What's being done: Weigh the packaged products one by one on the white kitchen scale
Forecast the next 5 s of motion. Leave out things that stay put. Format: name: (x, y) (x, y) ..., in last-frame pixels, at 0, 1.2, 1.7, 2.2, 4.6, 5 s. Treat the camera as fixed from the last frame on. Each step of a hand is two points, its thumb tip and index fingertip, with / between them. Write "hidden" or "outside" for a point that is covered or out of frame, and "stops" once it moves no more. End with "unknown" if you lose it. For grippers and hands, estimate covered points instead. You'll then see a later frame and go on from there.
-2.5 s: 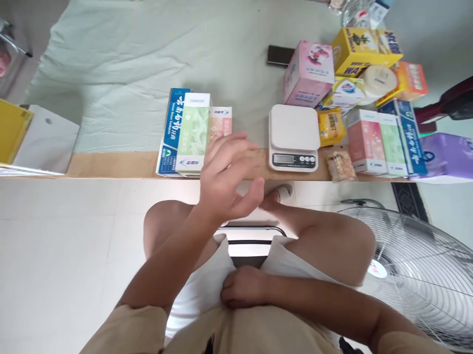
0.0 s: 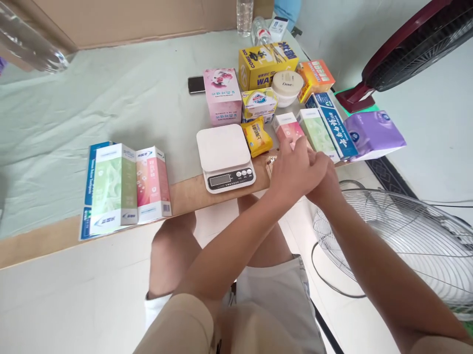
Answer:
pink toothpaste box: (290, 136) (295, 146) (299, 152) (306, 158) (137, 179) (137, 179)
left hand: (317, 154)/(308, 146) (309, 205)/(312, 207) (302, 195)/(298, 190) (311, 192)/(301, 200) outside/(69, 252) (269, 185)/(273, 172)
right hand: (297, 171)/(291, 155) (298, 177)/(298, 160) (300, 183)/(300, 170) (306, 196)/(308, 184) (240, 198)/(219, 191) (277, 173)/(283, 161)

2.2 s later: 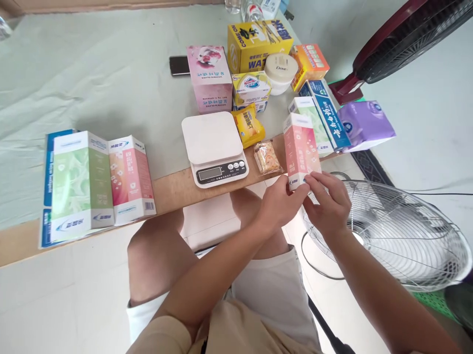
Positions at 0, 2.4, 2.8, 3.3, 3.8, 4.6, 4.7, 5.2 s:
pink toothpaste box: (302, 149) (110, 174) stops
clear-wrapped snack: (266, 157) (266, 157) (266, 157) (274, 152) (217, 140) (211, 144) (213, 143) (215, 146)
right hand: (300, 189)/(303, 177) (233, 193)/(208, 186) (270, 166)/(277, 153) (262, 170)/(274, 152) (217, 157)/(212, 133) (217, 151)/(215, 134) (213, 151)/(213, 133) (210, 159)/(210, 138)

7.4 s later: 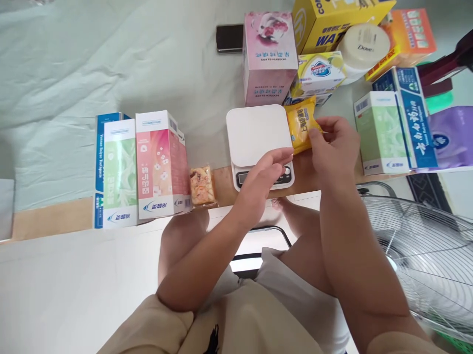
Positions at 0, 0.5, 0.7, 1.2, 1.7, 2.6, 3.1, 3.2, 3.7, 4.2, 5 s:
yellow soap packet: (302, 124) (284, 137) (259, 138) (256, 141) (254, 141) (199, 145) (199, 145) (199, 144) (201, 137) stops
brown cocoa packet: hidden hidden (293, 131) (293, 131) (293, 131) (293, 131) (293, 131) (293, 131) (293, 131) (293, 131) (326, 120)
left hand: (282, 160)/(296, 157) (276, 169)/(272, 142) (258, 159)/(256, 134) (257, 161)/(251, 145) (132, 191)/(176, 154) (159, 181)/(167, 168) (164, 183)/(173, 167) (165, 183)/(173, 167) (155, 183)/(163, 166) (283, 178)/(297, 159) (284, 159)/(294, 150)
right hand: (309, 129)/(310, 123) (306, 144)/(304, 142) (275, 146)/(271, 146) (283, 147)/(283, 144) (266, 139)/(269, 145) (203, 146)/(201, 150) (205, 208)/(193, 166) (205, 207)/(197, 165) (196, 193)/(198, 163) (318, 131)/(313, 127) (335, 133)/(339, 121)

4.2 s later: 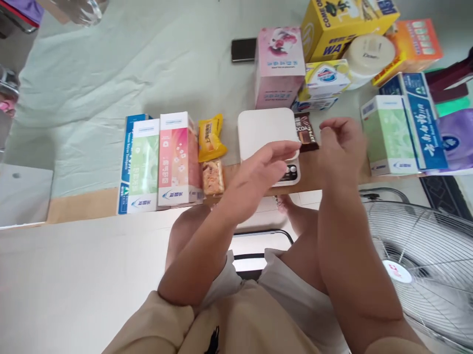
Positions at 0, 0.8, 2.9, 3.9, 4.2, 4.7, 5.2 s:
brown cocoa packet: (306, 132) (331, 120) (207, 130) stops
green toothpaste box: (389, 135) (389, 135) (389, 135) (376, 114) (359, 127) (341, 107) (266, 139)
left hand: (290, 164)/(303, 151) (290, 152)/(300, 147) (160, 181)/(188, 156) unknown
right hand: (323, 131)/(318, 127) (340, 133)/(343, 121) (234, 142)/(230, 139) (427, 116)/(401, 124) (384, 128)/(378, 134) (370, 148)/(356, 131) (277, 156)/(271, 142)

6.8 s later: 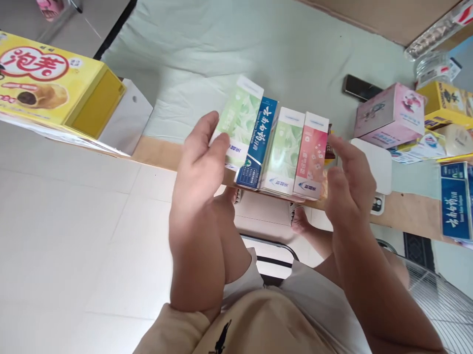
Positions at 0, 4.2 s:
green toothpaste box: (238, 122) (258, 140)
left hand: (225, 134)/(225, 114) (418, 194)/(393, 166)
right hand: (330, 168)/(329, 137) (405, 188)/(407, 170)

